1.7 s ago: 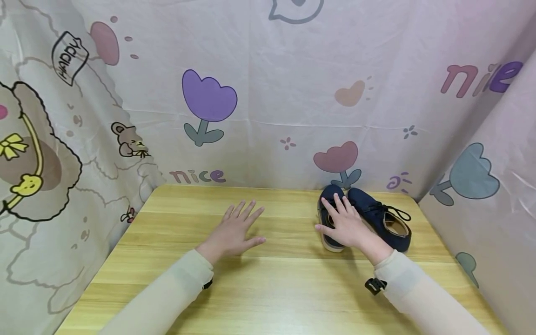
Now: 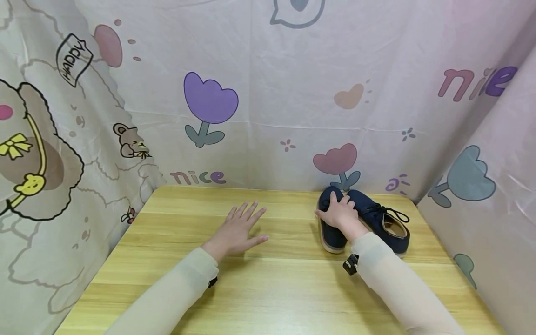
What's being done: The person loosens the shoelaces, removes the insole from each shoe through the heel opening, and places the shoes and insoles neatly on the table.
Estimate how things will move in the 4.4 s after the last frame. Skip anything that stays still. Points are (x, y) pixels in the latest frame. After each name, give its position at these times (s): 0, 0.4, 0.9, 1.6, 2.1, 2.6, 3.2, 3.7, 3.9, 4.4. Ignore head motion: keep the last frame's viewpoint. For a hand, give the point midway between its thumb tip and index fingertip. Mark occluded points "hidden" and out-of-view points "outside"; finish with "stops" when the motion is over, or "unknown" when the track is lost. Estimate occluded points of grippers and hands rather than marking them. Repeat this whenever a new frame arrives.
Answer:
navy blue lace-up shoe: (332, 222) (332, 221) (332, 222) (331, 222) (328, 224) (324, 226) (317, 230) (312, 233) (309, 235) (304, 237)
right hand: (321, 202) (321, 203) (323, 207) (320, 209) (316, 212) (311, 217) (303, 223) (297, 227) (294, 229) (289, 234)

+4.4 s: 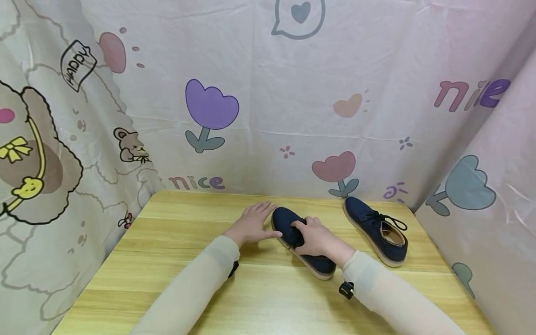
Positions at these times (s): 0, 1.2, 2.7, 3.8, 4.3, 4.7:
navy blue lace-up shoe: (302, 243) (295, 246) (281, 247) (276, 250) stops
black shoelace: (295, 241) (289, 246) (280, 248) (276, 251) (275, 241) (275, 238)
right hand: (288, 240) (282, 246) (269, 253) (264, 254) (275, 247) (287, 244)

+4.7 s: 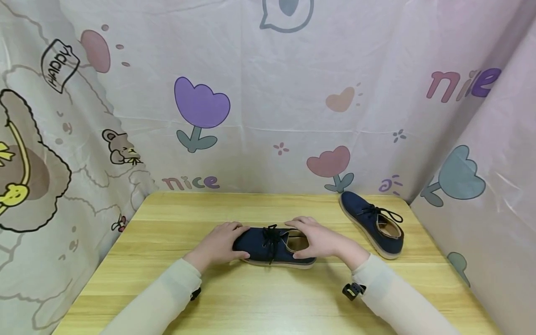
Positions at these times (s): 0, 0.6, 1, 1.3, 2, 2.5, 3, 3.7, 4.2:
right hand: (284, 242) (287, 242) (287, 242) (287, 242) (286, 245) (286, 243) (273, 234) (257, 236) (262, 239)

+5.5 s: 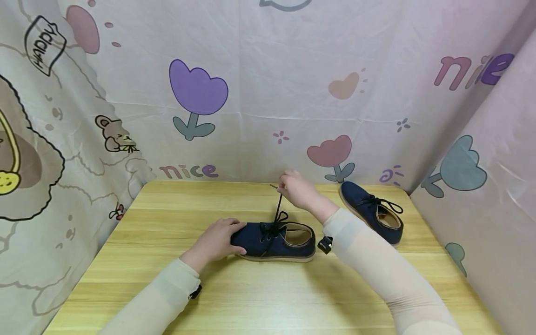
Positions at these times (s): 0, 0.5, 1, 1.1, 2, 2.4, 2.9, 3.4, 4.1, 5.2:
black shoelace: (276, 222) (276, 219) (271, 230) (271, 230) (271, 230) (271, 230) (271, 230) (267, 235) (267, 236) (273, 226)
right hand: (274, 191) (283, 181) (282, 190) (282, 192) (276, 206) (271, 220) (268, 234) (267, 242) (267, 246) (271, 220)

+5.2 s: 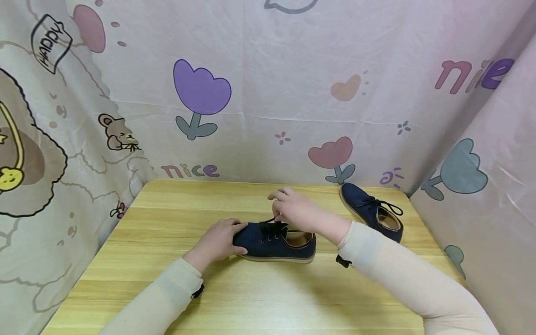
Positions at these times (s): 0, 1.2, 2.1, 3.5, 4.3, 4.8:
black shoelace: (274, 226) (283, 220) (285, 220) (281, 217) (277, 226) (277, 226)
right hand: (272, 220) (300, 176) (301, 166) (307, 168) (299, 181) (291, 195)

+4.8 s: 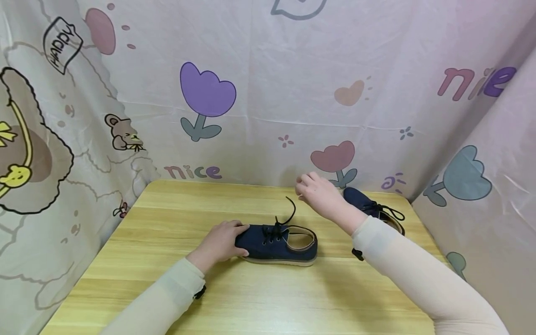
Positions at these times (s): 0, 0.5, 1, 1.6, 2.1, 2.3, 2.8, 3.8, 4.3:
right hand: (293, 197) (287, 209) (279, 221) (272, 228) (274, 230) (273, 229) (279, 221) (276, 227) (273, 224)

